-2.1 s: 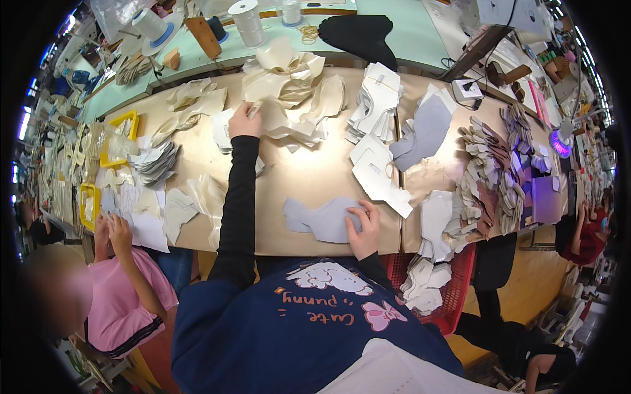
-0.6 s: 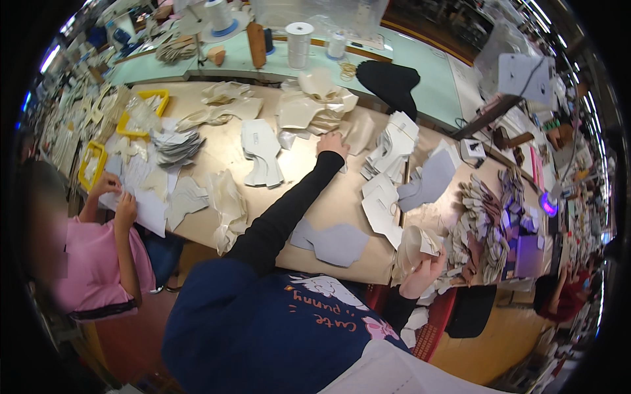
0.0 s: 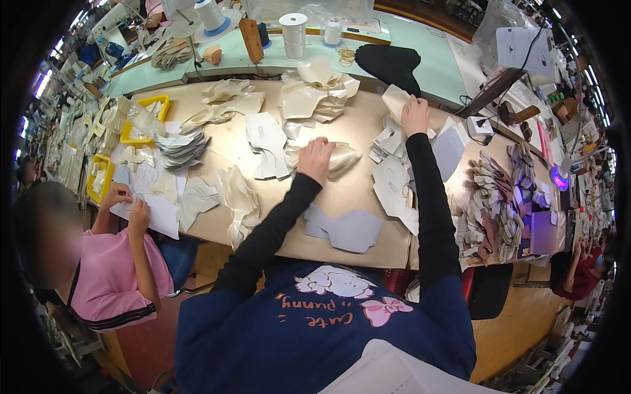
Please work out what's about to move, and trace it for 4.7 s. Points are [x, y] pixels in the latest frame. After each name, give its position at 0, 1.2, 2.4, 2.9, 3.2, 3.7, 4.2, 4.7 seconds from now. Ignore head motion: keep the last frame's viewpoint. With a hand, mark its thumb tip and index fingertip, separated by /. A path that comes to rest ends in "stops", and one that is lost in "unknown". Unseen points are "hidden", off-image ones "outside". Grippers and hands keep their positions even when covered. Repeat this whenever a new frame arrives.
crumpled bundle of glossy cream sheets: [396, 101] [408, 116] stops
bundle of cream cutouts: [315, 72] [315, 72] [315, 72] [315, 72] [315, 72] [326, 79] [272, 47] [352, 30]
left hand: [328, 156]/[331, 147] [339, 173]/[337, 168] [354, 164]/[342, 162] [346, 162]/[342, 163] [341, 119]/[337, 114] [315, 94]/[315, 76] [275, 36]/[268, 22] [354, 47]/[364, 27]
right hand: [405, 106]/[411, 95] [354, 181]/[354, 176] [358, 181]/[356, 175] [353, 184]/[353, 169] [351, 183]/[353, 172] stops

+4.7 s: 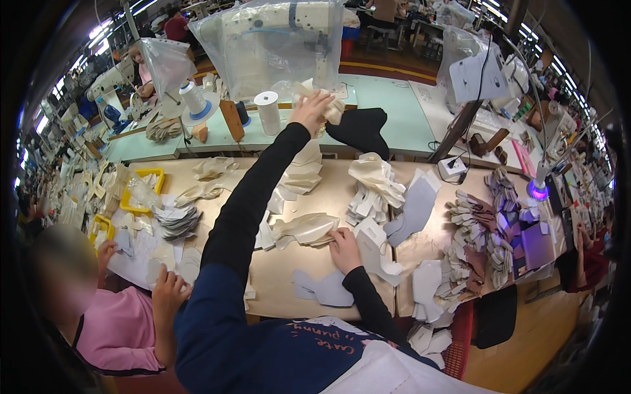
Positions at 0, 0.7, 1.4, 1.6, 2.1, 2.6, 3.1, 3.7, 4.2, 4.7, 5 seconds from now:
bundle of cream cutouts: [319, 101] [331, 126] stops
left hand: [322, 119]/[328, 98] [313, 242]/[319, 233] [305, 330]/[311, 327] [296, 317]/[300, 312] [300, 319]/[302, 312] [307, 324]/[307, 322] [317, 237]/[316, 230] [319, 236]/[319, 228] [326, 241]/[321, 240] stops
right hand: [332, 243]/[330, 234] [332, 245]/[329, 235] [341, 322]/[335, 323] [368, 322]/[366, 317] [376, 319]/[378, 310] [382, 320]/[378, 315] [356, 335]/[358, 333] [331, 295]/[324, 281] [333, 246]/[333, 243] [338, 245]/[336, 240] [338, 245]/[336, 240]

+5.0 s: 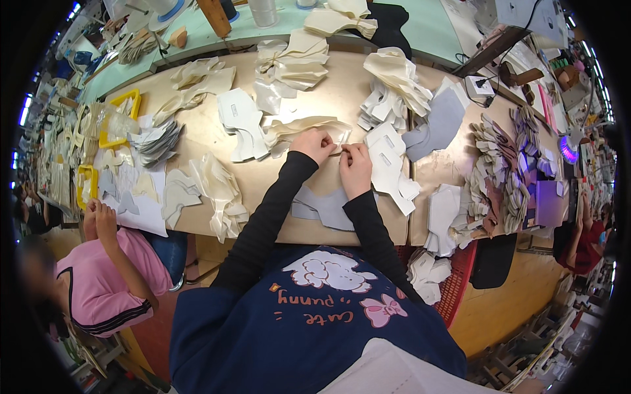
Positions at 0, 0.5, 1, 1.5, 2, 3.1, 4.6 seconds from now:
thin cream adhesive cutout: hidden hidden hidden hidden [269, 142] [348, 221] [322, 211]
left hand: [335, 146]/[326, 145] [344, 137]/[325, 139] [339, 136]/[329, 138] [333, 132]/[329, 132] [243, 143]/[251, 141] [300, 208]/[305, 208] [300, 201]/[301, 185]
right hand: [346, 153]/[343, 147] [345, 153]/[343, 148] [344, 154]/[342, 149] [342, 154]/[338, 137] [341, 155]/[339, 142] [370, 218]/[377, 198] [309, 203]/[317, 214]

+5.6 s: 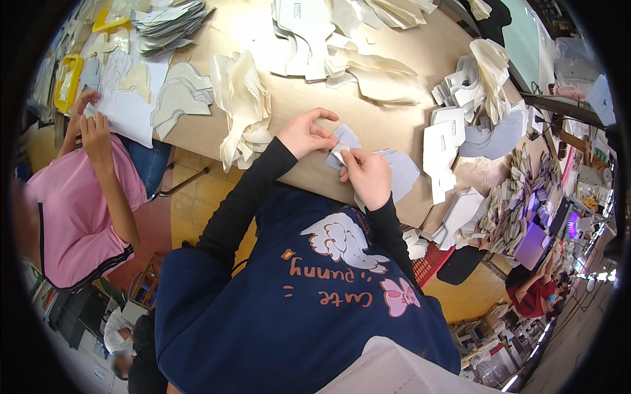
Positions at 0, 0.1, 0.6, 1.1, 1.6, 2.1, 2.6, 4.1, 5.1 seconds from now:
thin cream adhesive cutout: [343, 158] [343, 158] [343, 155] [352, 178] [354, 190] [372, 176] [377, 169] [387, 167] [388, 165]
left hand: [333, 144]/[337, 120] [333, 144]/[336, 120] [332, 143]/[334, 116] [337, 142]/[328, 127] [333, 142]/[324, 133] [328, 136]/[314, 130] [326, 138]/[334, 137] [369, 174]/[386, 154] [382, 171]/[392, 138]
right hand: [344, 152]/[342, 166] [344, 152]/[342, 166] [343, 152]/[341, 165] [343, 157]/[347, 167] [352, 186]/[352, 177] [388, 181]/[386, 177] [396, 171]/[397, 165] [398, 182]/[408, 166] [403, 180]/[413, 168]

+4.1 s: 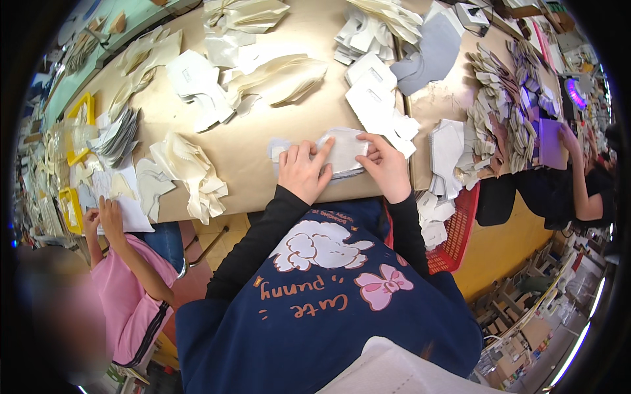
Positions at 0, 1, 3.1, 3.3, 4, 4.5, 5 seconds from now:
thin cream adhesive cutout: [337, 151] [338, 149] [450, 158] [446, 143] hidden hidden hidden
grey fabric shoe panel: [335, 153] [335, 153] [450, 161] [446, 147] hidden hidden hidden
stack of grey fabric shoe panels: [337, 172] [337, 172] [337, 172] [337, 172] [337, 172] [337, 172] [310, 161]
thin cream adhesive cutout: hidden hidden hidden hidden hidden [259, 91] [360, 109]
left hand: [327, 166]/[331, 140] [338, 157]/[327, 123] [272, 148]/[265, 132] [290, 169]/[277, 142] [251, 131]/[247, 113] [240, 94]/[238, 88] [292, 159]/[274, 133]
right hand: [359, 158]/[359, 138] [364, 153]/[369, 136] [452, 174]/[469, 168] [424, 154]/[436, 142] [253, 94]/[251, 90] [264, 95]/[267, 91] [409, 78]/[406, 76]

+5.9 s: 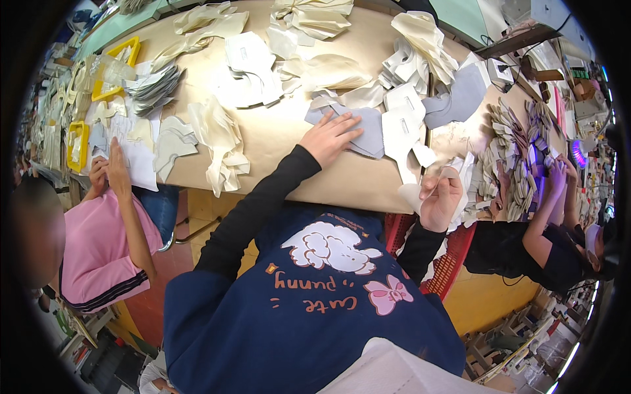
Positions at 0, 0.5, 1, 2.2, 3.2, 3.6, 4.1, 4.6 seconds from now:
thin cream adhesive cutout: [426, 189] [426, 197] [414, 197] [334, 200] [347, 196] [336, 197] [333, 194] hidden
grey shoe panel with square patch: hidden hidden [418, 154] [418, 154] [418, 154] [411, 152] [456, 164] [456, 197]
left hand: [346, 145]/[358, 133] [355, 137]/[359, 127] [338, 203]/[344, 190] [295, 180]/[296, 175] [314, 181]/[317, 179] [297, 168]/[300, 168] [294, 162]/[298, 161] [291, 157]/[294, 155]
right hand: [446, 182]/[441, 171] [456, 185]/[451, 180] [424, 182]/[418, 177] [309, 203]/[307, 198] [369, 171]/[381, 155] [409, 164]/[444, 157] [446, 171]/[471, 170] [316, 178]/[311, 163]

